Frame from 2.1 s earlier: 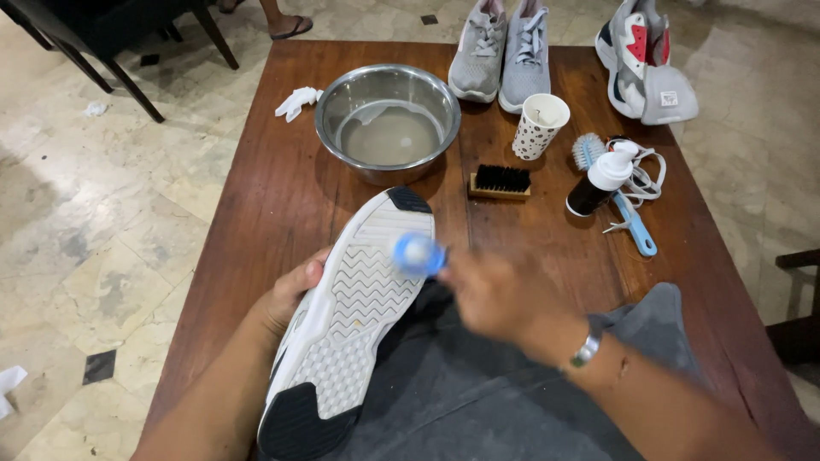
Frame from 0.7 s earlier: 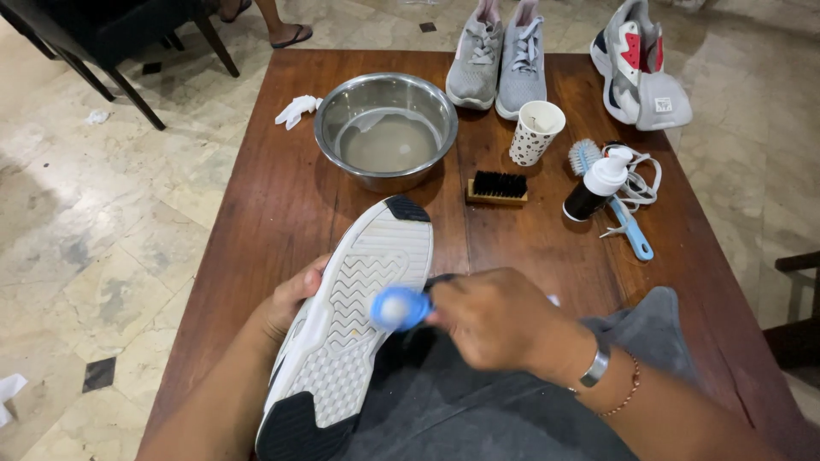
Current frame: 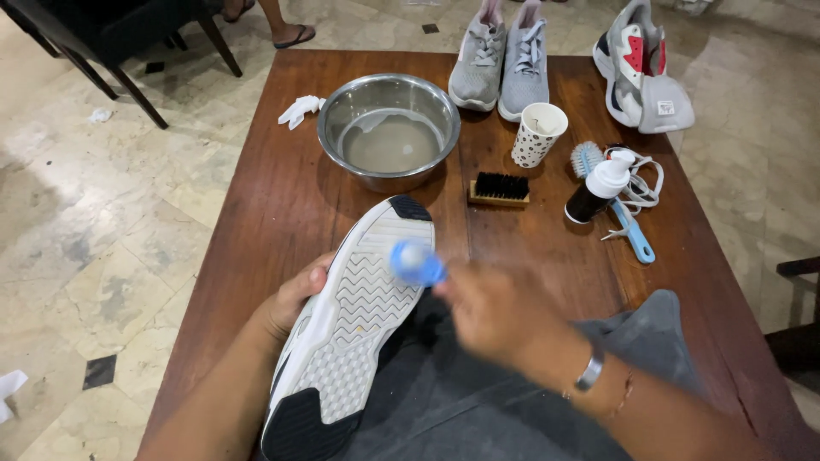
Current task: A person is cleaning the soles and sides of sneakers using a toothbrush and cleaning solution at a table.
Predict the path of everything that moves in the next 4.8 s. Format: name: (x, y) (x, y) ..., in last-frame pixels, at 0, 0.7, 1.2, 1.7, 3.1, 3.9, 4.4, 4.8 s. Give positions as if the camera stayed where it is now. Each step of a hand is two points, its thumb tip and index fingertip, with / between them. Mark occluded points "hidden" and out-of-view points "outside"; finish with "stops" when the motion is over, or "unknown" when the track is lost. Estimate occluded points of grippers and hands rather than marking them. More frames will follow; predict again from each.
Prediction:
blue double-sided scrub brush: (442, 274) (454, 251) (448, 264) (421, 303) (462, 236) (460, 239) (434, 285) (437, 279)
left hand: (329, 278)/(375, 259) (332, 279)/(385, 269) (343, 290)/(391, 262) (345, 288)/(394, 261) (340, 296)/(389, 269) (344, 296)/(391, 265) (340, 296)/(388, 268) (334, 291)/(389, 277)
right hand: (435, 297)/(454, 302) (449, 273)/(442, 257) (436, 286)/(454, 290) (426, 304)/(444, 306) (452, 255)/(473, 269) (452, 259)/(471, 271) (422, 301)/(446, 305) (435, 295)/(447, 304)

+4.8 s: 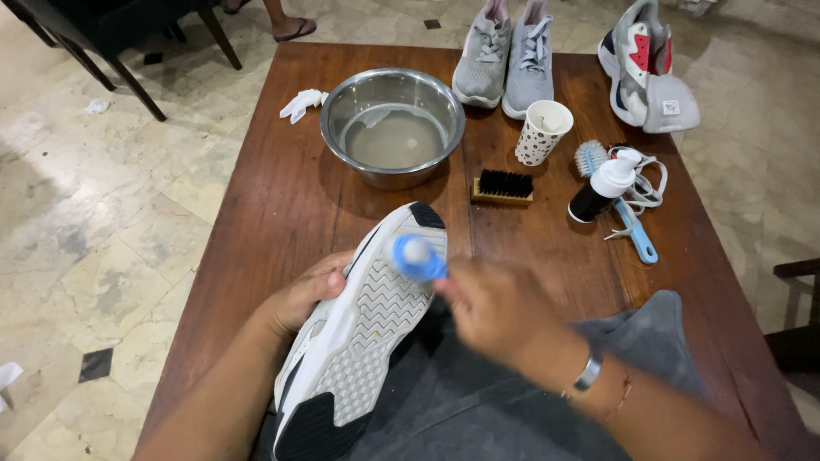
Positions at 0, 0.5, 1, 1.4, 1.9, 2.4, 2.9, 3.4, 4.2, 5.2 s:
blue double-sided scrub brush: (445, 273) (419, 319) (402, 357) (401, 358) (390, 391) (408, 342) (430, 296) (428, 302) (442, 287) (408, 370)
left hand: (342, 282)/(395, 270) (338, 281)/(395, 263) (338, 276)/(388, 259) (341, 275)/(395, 259) (341, 275)/(391, 263) (341, 271)/(389, 258) (339, 270)/(388, 256) (341, 272)/(388, 246) (331, 266)/(386, 250) (325, 266)/(379, 254)
right hand: (442, 289)/(454, 297) (415, 332)/(437, 337) (404, 354)/(423, 359) (404, 355)/(423, 362) (391, 390)/(414, 381) (406, 348)/(428, 354) (421, 314)/(440, 326) (422, 322)/(444, 321) (437, 296)/(457, 308) (412, 362)/(435, 362)

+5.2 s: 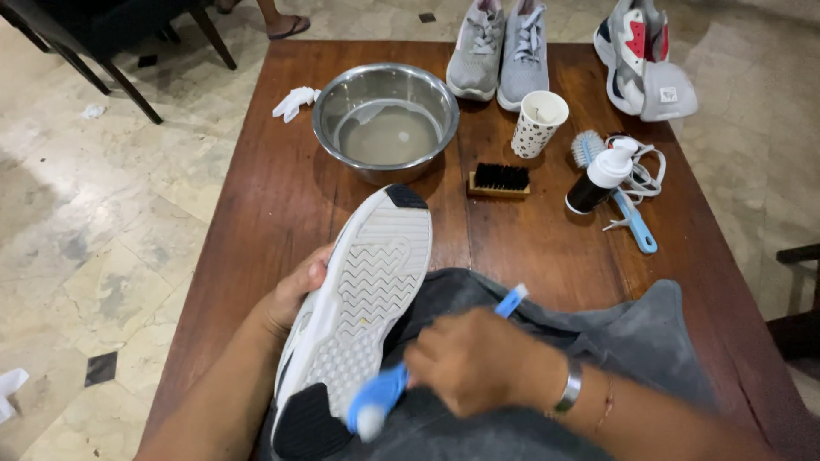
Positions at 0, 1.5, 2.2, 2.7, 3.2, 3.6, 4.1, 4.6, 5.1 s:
blue double-sided scrub brush: (407, 373) (426, 311) (445, 274) (448, 262) (419, 329) (422, 320) (450, 263) (453, 256) (431, 298)
left hand: (322, 269)/(378, 255) (311, 265)/(358, 247) (316, 269)/(357, 242) (317, 269)/(361, 244) (318, 270)/(362, 242) (317, 271)/(360, 246) (316, 272)/(357, 252) (316, 271)/(360, 247) (306, 263)/(358, 251)
right hand: (411, 364)/(435, 364) (426, 320)/(447, 322) (437, 286)/(450, 287) (440, 279)/(458, 281) (421, 322)/(442, 325) (418, 320)/(444, 320) (436, 283)/(459, 289) (444, 273)/(465, 284) (428, 312)/(447, 315)

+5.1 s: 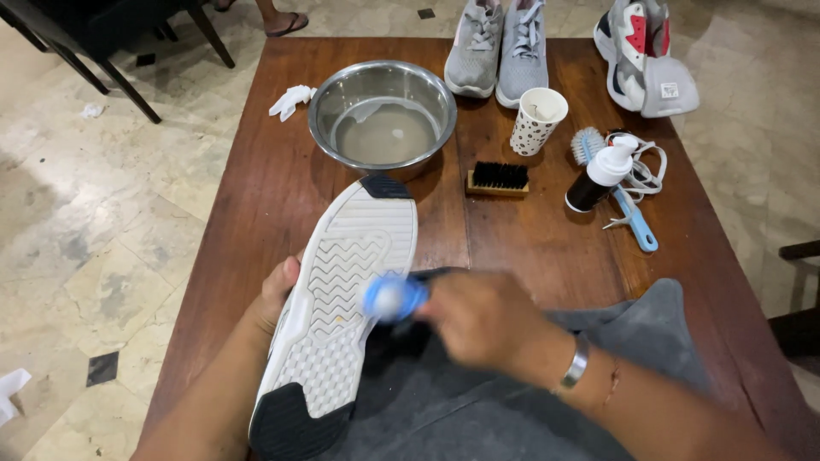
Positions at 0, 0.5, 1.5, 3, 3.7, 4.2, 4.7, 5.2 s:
white and grey laced sneaker with red accents: (334, 315) (341, 317) (348, 322) (350, 321) (344, 309) (346, 313) (350, 314) (352, 316)
blue double-sided scrub brush: (427, 300) (414, 329) (442, 262) (396, 369) (424, 297) (449, 239) (428, 300) (418, 315)
left hand: (299, 265)/(353, 252) (305, 268)/(363, 261) (331, 277)/(373, 248) (319, 275)/(381, 257) (311, 263)/(351, 234) (318, 264)/(358, 234) (328, 265)/(370, 234) (332, 276)/(377, 242)
right hand: (423, 314)/(443, 316) (414, 321)/(433, 326) (430, 285)/(448, 284) (396, 365)/(423, 361) (426, 300)/(450, 307) (450, 267)/(469, 279) (429, 304)/(463, 303) (426, 315)/(455, 314)

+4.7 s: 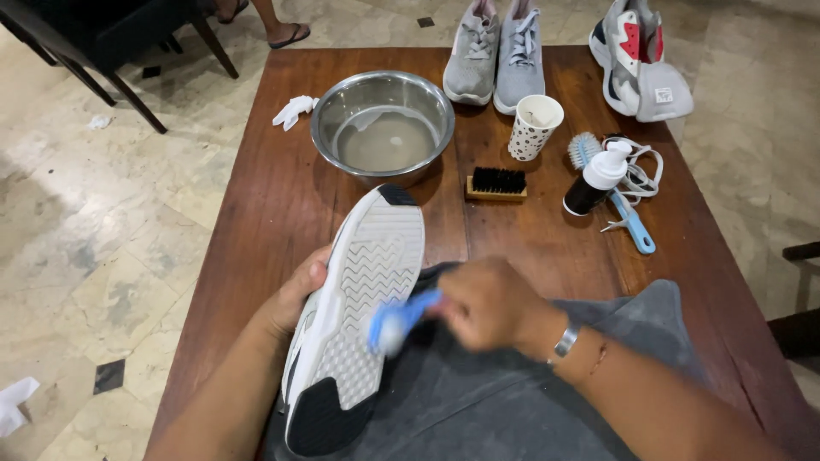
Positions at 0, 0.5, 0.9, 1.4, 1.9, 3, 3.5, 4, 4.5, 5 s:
blue double-sided scrub brush: (428, 302) (419, 317) (424, 306) (452, 238) (437, 276) (455, 236) (423, 286) (426, 275) (416, 290) (400, 347)
left hand: (330, 270)/(371, 239) (334, 280)/(377, 246) (332, 277)/(377, 243) (331, 272)/(372, 242) (334, 280)/(379, 254) (339, 278)/(380, 247) (333, 281)/(382, 253) (325, 275)/(374, 247) (334, 283)/(377, 257) (342, 287)/(385, 258)
right hand: (429, 306)/(462, 305) (426, 317)/(456, 316) (429, 310)/(462, 310) (446, 261)/(478, 270) (436, 287)/(467, 292) (446, 256)/(479, 268) (417, 306)/(453, 300) (431, 290)/(462, 293) (424, 299)/(453, 300) (407, 337)/(438, 330)

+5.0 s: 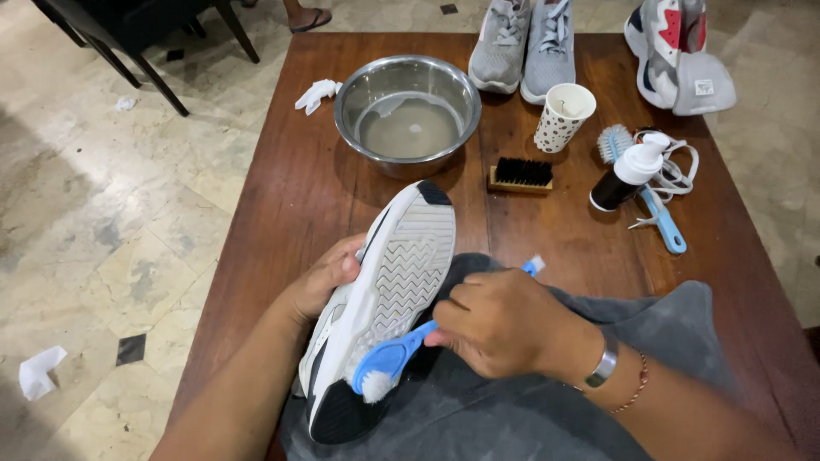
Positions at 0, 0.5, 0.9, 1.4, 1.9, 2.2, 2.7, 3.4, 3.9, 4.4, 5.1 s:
white and grey laced sneaker with red accents: (377, 310) (378, 305) (365, 304) (369, 308) (355, 307) (368, 313) (372, 314) (363, 314) stops
blue double-sided scrub brush: (423, 334) (426, 349) (440, 329) (474, 235) (519, 246) (504, 284) (517, 240) (485, 273) (477, 299) (447, 344) (479, 281)
left hand: (368, 270)/(411, 244) (361, 263)/(402, 234) (353, 267)/(393, 226) (359, 240)/(393, 243) (368, 209)/(392, 240) (376, 212)/(392, 229) (380, 222)/(402, 208) (370, 224)/(406, 210) (383, 221)/(407, 209) (361, 234)/(411, 213) (377, 240)/(402, 226)
right hand: (431, 325)/(463, 320) (433, 347)/(471, 337) (446, 336)/(420, 251) (485, 261)/(479, 234) (538, 265)/(533, 244) (527, 294)/(518, 277) (538, 274)/(531, 259) (520, 293)/(501, 277) (510, 318)/(495, 313) (499, 339)/(472, 320) (521, 301)/(496, 279)

